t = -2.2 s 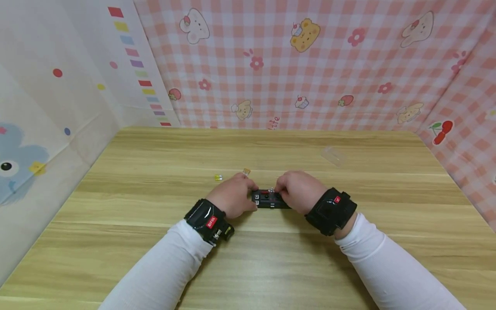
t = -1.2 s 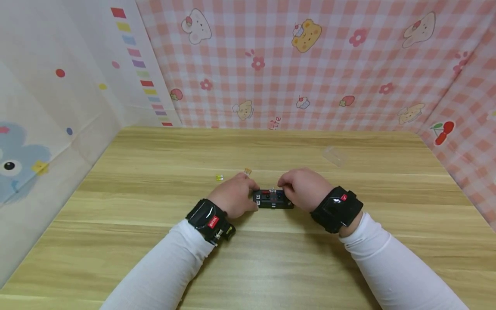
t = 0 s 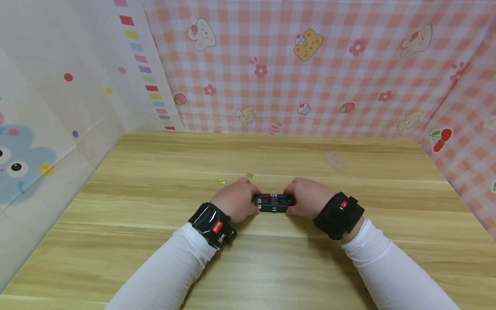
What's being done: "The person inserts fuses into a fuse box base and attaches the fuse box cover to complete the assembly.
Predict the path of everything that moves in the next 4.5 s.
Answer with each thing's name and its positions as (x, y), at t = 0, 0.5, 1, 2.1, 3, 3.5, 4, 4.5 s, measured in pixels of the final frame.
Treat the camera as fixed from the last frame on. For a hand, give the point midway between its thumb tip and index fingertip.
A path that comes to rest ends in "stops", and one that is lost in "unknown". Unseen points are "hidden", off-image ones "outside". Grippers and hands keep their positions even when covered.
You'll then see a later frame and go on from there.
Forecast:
left hand: (259, 201) (259, 201) (244, 173) (250, 175) stops

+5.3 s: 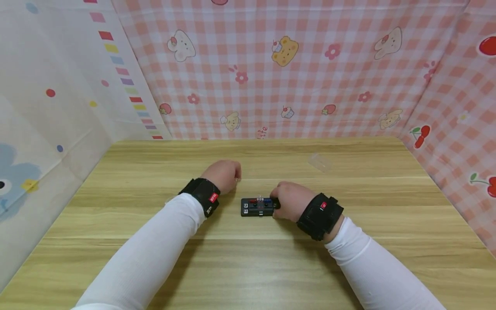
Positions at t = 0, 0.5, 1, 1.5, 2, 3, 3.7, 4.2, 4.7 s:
left hand: (235, 179) (237, 180) (242, 187) (249, 197) (251, 201) (253, 203) stops

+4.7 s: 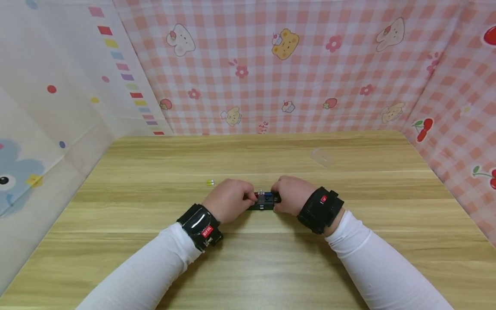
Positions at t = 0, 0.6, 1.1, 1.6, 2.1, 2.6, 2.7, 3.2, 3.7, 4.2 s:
left hand: (253, 201) (253, 202) (253, 202) (253, 202) (253, 202) (253, 203) (253, 203) (229, 200) (196, 181) (207, 182)

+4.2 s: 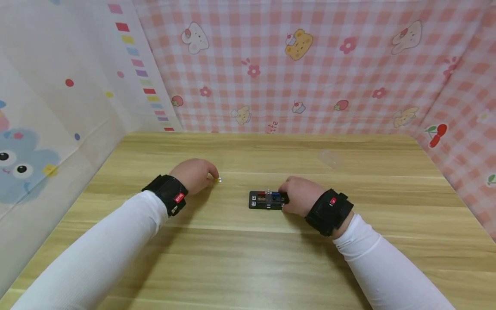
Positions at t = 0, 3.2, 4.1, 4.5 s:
left hand: (215, 180) (226, 176) (260, 191) (269, 195)

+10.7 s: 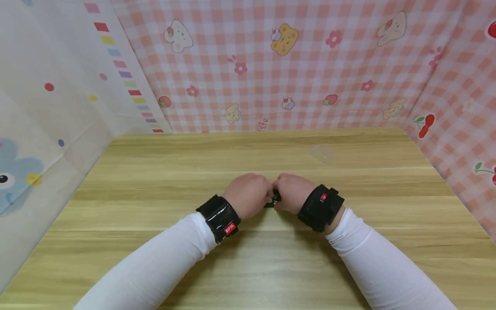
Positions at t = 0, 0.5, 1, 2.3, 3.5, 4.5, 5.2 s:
clear plastic fuse box cover: (321, 154) (321, 154) (321, 154) (316, 152) (305, 156) (264, 182) (258, 194)
left hand: (267, 198) (259, 194) (244, 195) (243, 198) stops
right hand: (274, 200) (273, 199) (272, 198) (316, 151) (304, 158) (267, 184) (261, 193)

